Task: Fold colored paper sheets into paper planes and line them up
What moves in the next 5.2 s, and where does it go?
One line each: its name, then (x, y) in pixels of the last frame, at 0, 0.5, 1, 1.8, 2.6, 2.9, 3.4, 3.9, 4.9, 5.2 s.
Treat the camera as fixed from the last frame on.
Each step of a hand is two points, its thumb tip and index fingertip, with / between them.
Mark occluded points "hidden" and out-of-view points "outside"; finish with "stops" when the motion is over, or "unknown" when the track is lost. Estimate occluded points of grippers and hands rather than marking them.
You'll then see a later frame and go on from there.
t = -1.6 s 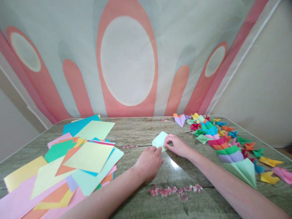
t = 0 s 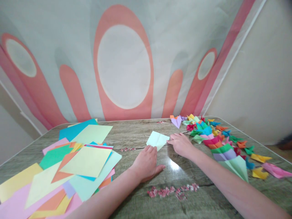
pale green folded paper sheet: (157, 141) (156, 140) (157, 141) (157, 139) (157, 140) (155, 142) (149, 144) (149, 144) (148, 143) (151, 144)
right hand: (172, 142)/(168, 144) (168, 146)/(163, 147) (170, 145)/(169, 146) (164, 153)/(160, 150) (161, 154)/(158, 151) (159, 155)/(158, 153) (160, 154)/(158, 155) (160, 151)/(159, 153) (160, 154)/(159, 155) (163, 153)/(163, 156)

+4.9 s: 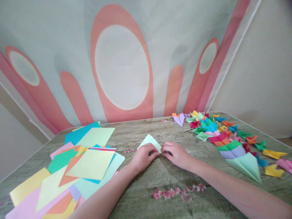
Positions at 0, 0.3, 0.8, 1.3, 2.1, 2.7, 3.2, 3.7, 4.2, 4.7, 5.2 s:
left hand: (159, 154)/(159, 155) (160, 157)/(159, 157) (156, 151)/(158, 147) (157, 151)/(160, 149) (175, 176)/(166, 154) (173, 177)/(166, 154) (170, 178)/(166, 154) (170, 176)/(166, 152) (166, 170)/(165, 152) (161, 166)/(159, 152) (144, 156)/(142, 147)
right hand: (164, 154)/(163, 155) (166, 153)/(166, 156) (167, 150)/(166, 152) (165, 151)/(163, 151) (168, 153)/(163, 154) (174, 152)/(162, 153) (173, 156)/(162, 155) (171, 157)/(163, 155) (170, 158)/(165, 156) (170, 158)/(166, 156) (172, 161)/(168, 160)

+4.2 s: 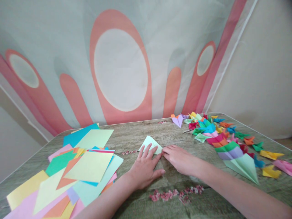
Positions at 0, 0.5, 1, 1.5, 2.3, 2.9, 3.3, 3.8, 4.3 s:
left hand: (164, 172)/(163, 154) (159, 168)/(157, 153) (143, 157)/(140, 148) (158, 165)/(160, 165) (161, 165)/(157, 164) (164, 169)/(160, 164) (161, 163)/(156, 163) (160, 161)/(159, 155) (156, 154)/(155, 157)
right hand: (168, 159)/(164, 157) (168, 159)/(164, 157) (171, 162)/(167, 162) (165, 164)/(164, 166) (166, 160)/(163, 160) (167, 160)/(163, 160) (164, 158)/(162, 158) (165, 153)/(161, 154) (163, 150)/(166, 153)

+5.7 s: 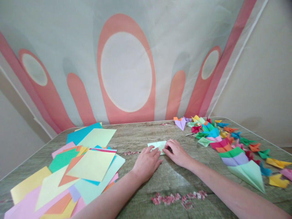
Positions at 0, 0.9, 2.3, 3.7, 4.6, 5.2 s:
left hand: (162, 161)/(162, 153) (162, 162)/(162, 154) (162, 163)/(159, 152) (156, 164)/(155, 154) (155, 159)/(158, 157) (159, 163)/(159, 158)
right hand: (164, 149)/(166, 150) (163, 152)/(160, 149) (164, 155)/(159, 154) (165, 155)/(160, 153) (162, 159)/(163, 160) (160, 160)/(159, 156)

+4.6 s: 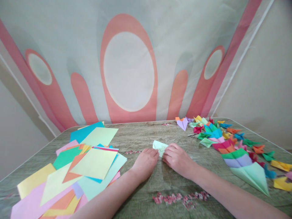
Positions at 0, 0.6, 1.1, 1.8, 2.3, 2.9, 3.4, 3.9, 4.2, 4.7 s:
left hand: (157, 159)/(160, 156) (161, 163)/(160, 157) (162, 162)/(163, 150) (163, 161)/(160, 139) (157, 150)/(156, 136) (158, 159)/(157, 160) (158, 158)/(156, 160) (157, 156)/(159, 150) (157, 155)/(159, 152) (155, 160)/(161, 158)
right hand: (163, 158)/(164, 160) (162, 159)/(160, 156) (163, 160)/(160, 155) (164, 160)/(161, 157) (162, 161)/(161, 157) (162, 160)/(160, 154) (163, 158)/(161, 158) (163, 154)/(163, 157) (163, 151)/(164, 155) (163, 151)/(165, 155)

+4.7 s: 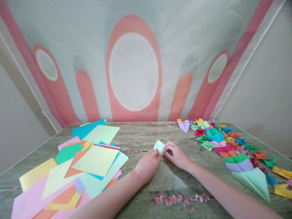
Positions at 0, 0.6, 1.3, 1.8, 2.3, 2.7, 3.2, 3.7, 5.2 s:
left hand: (157, 160)/(162, 159) (157, 163)/(161, 158) (159, 163)/(162, 158) (160, 165)/(163, 157) (160, 165)/(163, 159) (160, 165)/(163, 159) (160, 165)/(163, 157) (158, 161)/(159, 158) (156, 159)/(159, 158)
right hand: (165, 152)/(166, 156) (165, 152)/(167, 155) (165, 153)/(167, 154) (166, 152)/(165, 149) (168, 152)/(169, 143) (174, 153)/(174, 141) (169, 157)/(162, 153) (167, 159)/(162, 156) (166, 158)/(163, 155)

